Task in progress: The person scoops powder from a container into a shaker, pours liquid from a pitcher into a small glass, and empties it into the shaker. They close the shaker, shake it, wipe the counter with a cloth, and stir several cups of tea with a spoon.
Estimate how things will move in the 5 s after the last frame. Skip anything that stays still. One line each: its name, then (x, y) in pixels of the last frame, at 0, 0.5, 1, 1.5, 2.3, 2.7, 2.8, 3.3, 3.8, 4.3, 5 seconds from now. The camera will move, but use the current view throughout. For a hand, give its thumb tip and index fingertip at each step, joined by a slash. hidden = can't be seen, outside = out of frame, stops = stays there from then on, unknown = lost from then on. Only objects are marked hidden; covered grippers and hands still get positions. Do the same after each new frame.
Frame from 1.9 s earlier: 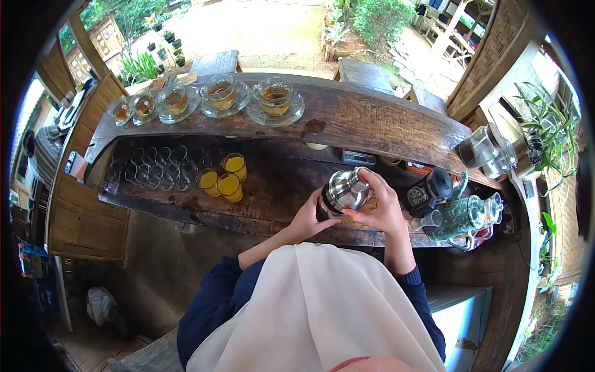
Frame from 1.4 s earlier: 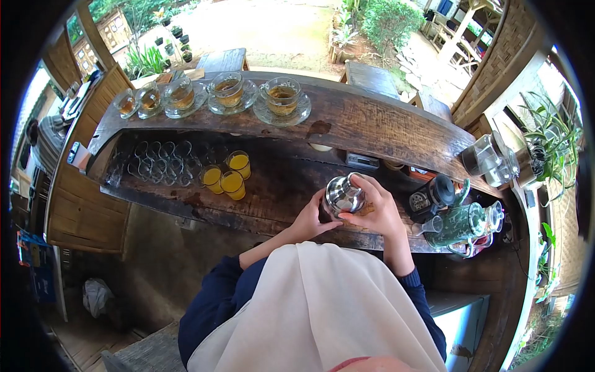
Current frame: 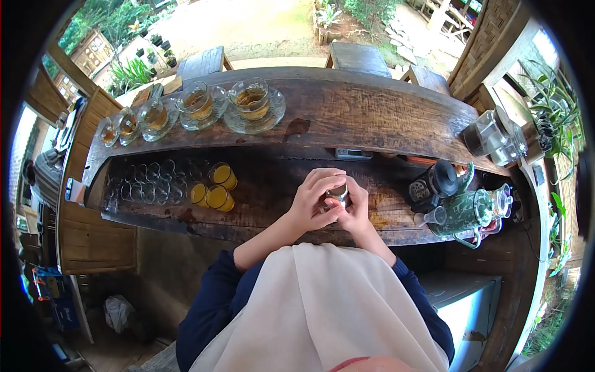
stainless steel cocktail shaker: (334, 196) (338, 200) (342, 202) (341, 197) (342, 193) (342, 191) (342, 190) (333, 188) (294, 191) (223, 212) (248, 212)
red and white checked cloth: (491, 228) (491, 228) (491, 228) (491, 228) (487, 224) (494, 244) (492, 254) (455, 282) (368, 208) (291, 208) (301, 188)
left hand: (342, 208)/(342, 179) (341, 203)/(342, 179) (333, 196)/(338, 174) (338, 202)/(329, 169) unknown
right hand: (327, 200)/(330, 184) (330, 202)/(344, 175) (451, 241)/(481, 247) (501, 228)/(509, 227) (492, 216)/(500, 212) (497, 249)/(505, 246) (495, 260)/(504, 257) (459, 295)/(470, 277) (363, 233)/(370, 209) (279, 236)/(277, 215) (288, 202)/(294, 188)

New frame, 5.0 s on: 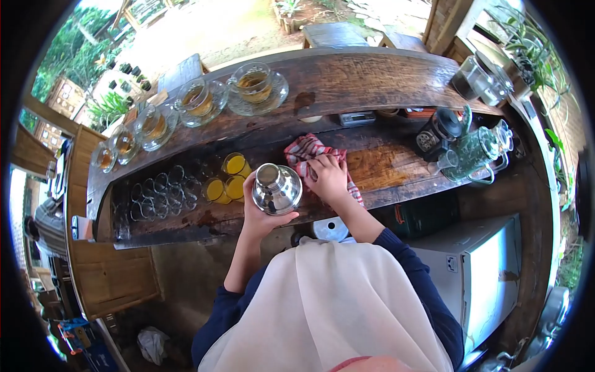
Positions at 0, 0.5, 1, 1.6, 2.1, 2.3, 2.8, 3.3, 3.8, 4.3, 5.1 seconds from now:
stainless steel cocktail shaker: (276, 190) (292, 191) (237, 223) (246, 225) (276, 216) (286, 208) (352, 190) (398, 170) (399, 155) (398, 154) (408, 151)
red and white checked cloth: (316, 162) (388, 151) (365, 159) (287, 166) (380, 155) (396, 165) (421, 193) (469, 213) (501, 173) (491, 179) (493, 173)
left hand: (295, 216)/(259, 173) (310, 220)/(273, 172) (262, 247)/(220, 208) (267, 250)/(230, 207) (291, 245)/(259, 193) (301, 237)/(269, 186) (358, 221)/(341, 167) (399, 197)/(385, 149) (406, 177)/(377, 141) (406, 178)/(378, 145) (411, 194)/(360, 160)
right hand: (308, 177)/(311, 162) (381, 155)/(392, 145) (354, 166)/(364, 156) (280, 181)/(283, 166) (371, 159)/(381, 149) (387, 168)/(399, 159) (418, 210)/(425, 196) (469, 218)/(477, 214) (501, 170)/(507, 171) (489, 154)/(493, 147) (524, 80)/(530, 82)

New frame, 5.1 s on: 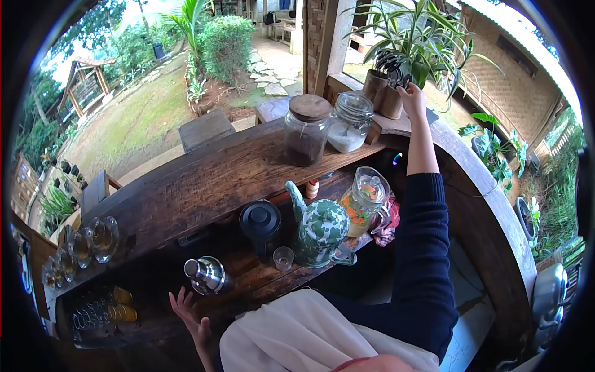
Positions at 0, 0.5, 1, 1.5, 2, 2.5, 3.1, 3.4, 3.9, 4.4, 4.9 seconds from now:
metal teaspoon: hidden hidden (393, 73) (127, 336) (114, 357) (93, 323) (115, 253) (113, 250) (115, 247) (115, 241) (115, 240)
left hand: (207, 321)/(170, 292) (197, 322)/(167, 297) (171, 324)/(164, 296) (153, 323)/(146, 313) (124, 344)/(120, 340) (106, 330)/(103, 326) (96, 271)/(93, 260) (97, 260)/(98, 251) (100, 254)/(102, 246) (86, 238)/(82, 227) (90, 228)/(92, 221)
right hand: (396, 86)/(408, 84) (407, 84)/(410, 81) (396, 66)/(395, 63) (149, 349)/(129, 326) (106, 363)/(95, 360) (100, 334)/(94, 330) (117, 263)/(121, 257) (114, 260)/(118, 253) (114, 250)/(119, 246) (114, 244)/(118, 241) (114, 244)/(118, 242)

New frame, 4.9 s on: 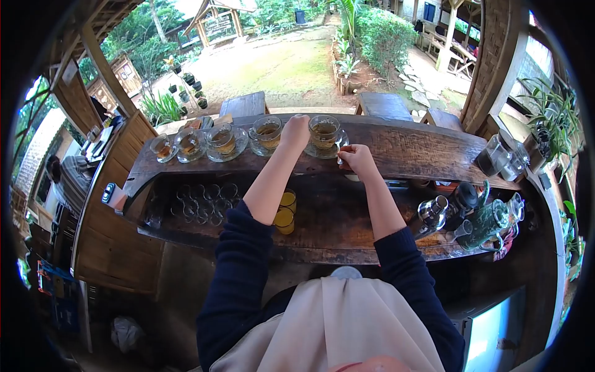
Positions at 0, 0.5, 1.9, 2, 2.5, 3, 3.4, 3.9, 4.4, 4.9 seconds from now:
left hand: (305, 124)/(308, 120) (305, 124)/(307, 124) (302, 126)/(304, 124) (303, 127)/(303, 121) (367, 129)/(368, 117) (464, 192)/(471, 181) (492, 220)/(500, 210) (481, 218)/(485, 213) (467, 213)/(469, 213) (467, 207)/(469, 206)
right hand: (338, 152)/(338, 153) (339, 152)/(339, 153) (335, 151)/(336, 152) (336, 150)/(338, 151) (383, 144)/(381, 144) (481, 192)/(477, 190) (511, 225)/(510, 222) (556, 173)/(560, 170) (546, 156)/(548, 159) (548, 156)/(548, 156)

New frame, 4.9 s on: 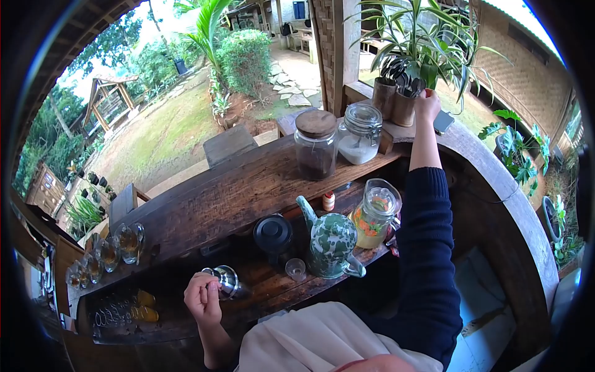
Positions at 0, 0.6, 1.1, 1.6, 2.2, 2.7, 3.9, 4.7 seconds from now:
metal teaspoon: (417, 90) (413, 62) (181, 315) (138, 349) (109, 328) (114, 291) (119, 261) (120, 260)
left hand: (214, 282)/(215, 280) (210, 285)/(210, 283) (179, 312)/(176, 309) (142, 342)/(134, 337) (109, 330)/(107, 328) (103, 293)/(99, 285) (100, 253)/(99, 254) (100, 252)/(98, 253)
right hand: (423, 89)/(424, 90) (414, 58)/(418, 55) (189, 313)/(169, 307) (138, 351)/(125, 347) (112, 336)/(105, 330) (119, 305)/(118, 296) (116, 264)/(118, 260) (116, 264)/(120, 260)

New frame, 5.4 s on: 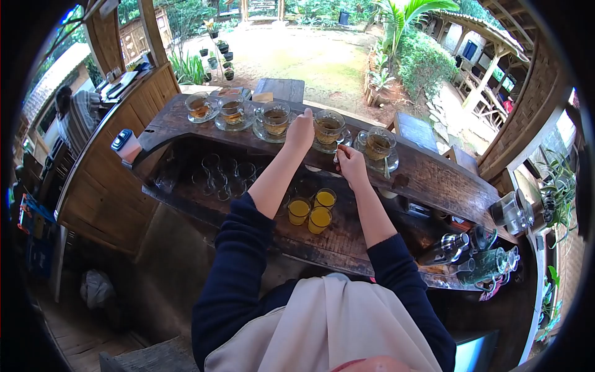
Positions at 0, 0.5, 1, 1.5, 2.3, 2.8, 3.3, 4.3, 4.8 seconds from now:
metal teaspoon: hidden hidden hidden hidden hidden hidden (549, 216) (555, 223) (558, 236)
left hand: (310, 121)/(307, 119) (310, 124)/(307, 117) (318, 151)/(320, 138) (382, 211)/(388, 207) (493, 270)/(497, 271) (497, 261)/(499, 260) (492, 253)/(492, 251) stops
right hand: (338, 151)/(335, 147) (333, 152)/(335, 147) (345, 163)/(356, 148) (420, 222)/(431, 208) (500, 286)/(504, 283) (537, 273)/(538, 269) (548, 219)/(550, 219) (556, 223)/(556, 224) (557, 238)/(559, 239)

